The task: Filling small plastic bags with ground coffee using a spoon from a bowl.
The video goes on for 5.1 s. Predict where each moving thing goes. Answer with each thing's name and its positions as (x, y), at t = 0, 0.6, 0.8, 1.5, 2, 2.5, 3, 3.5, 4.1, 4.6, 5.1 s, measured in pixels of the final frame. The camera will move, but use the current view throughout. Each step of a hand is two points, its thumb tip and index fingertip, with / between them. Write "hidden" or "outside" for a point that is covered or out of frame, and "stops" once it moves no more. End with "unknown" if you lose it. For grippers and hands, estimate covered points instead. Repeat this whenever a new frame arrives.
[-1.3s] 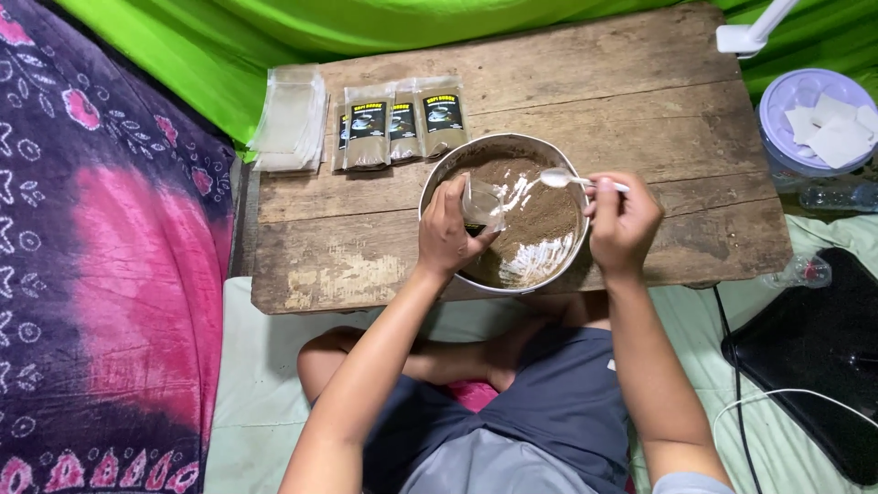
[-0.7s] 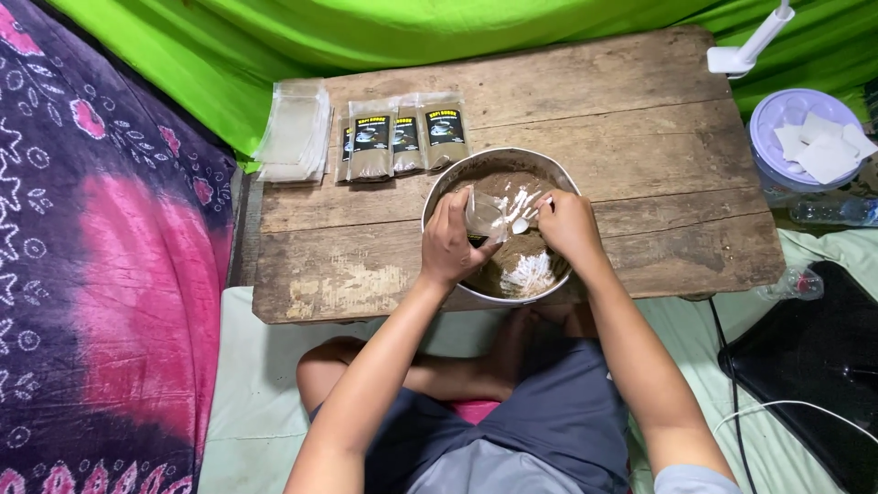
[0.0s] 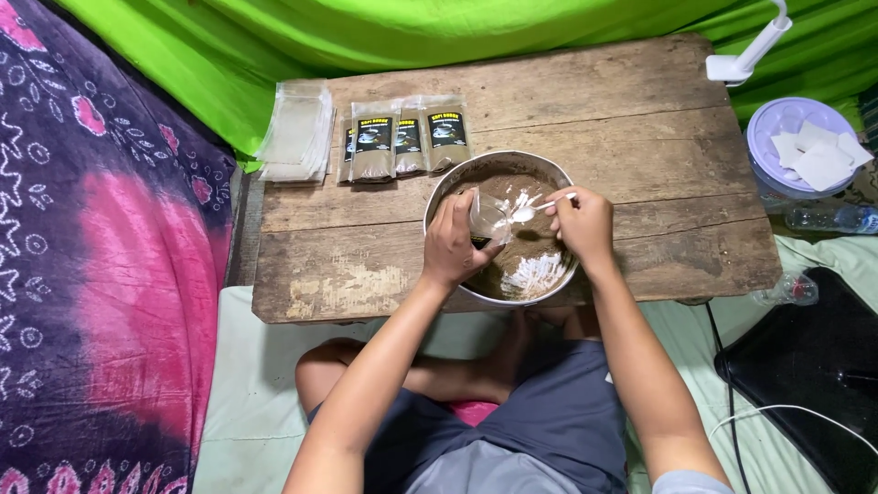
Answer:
white plastic spoon: (542, 207) (577, 187) (565, 189) (535, 203) (522, 209) (564, 189) (549, 188) (540, 203) (535, 215) (522, 232) (521, 230)
right hand: (561, 199)/(546, 200) (609, 173)/(594, 177) (596, 173)/(582, 179) (550, 192)/(540, 196) (525, 207)/(520, 216) (589, 175)/(575, 178) (575, 171)/(559, 177) (567, 197)/(553, 197) (557, 207)/(543, 211) (528, 225)/(522, 230) (527, 224)/(521, 233)

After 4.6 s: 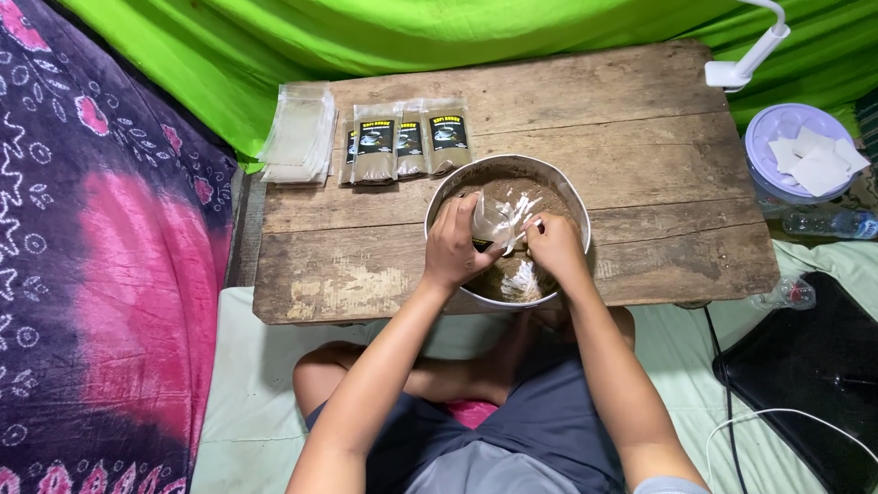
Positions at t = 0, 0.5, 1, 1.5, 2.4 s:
white plastic spoon: (523, 235) (522, 232) (520, 231) (523, 233) (575, 198)
right hand: (529, 227)/(522, 233) (528, 227)/(522, 235) (525, 227)/(520, 235) (521, 230)/(514, 236) (598, 195)/(586, 191)

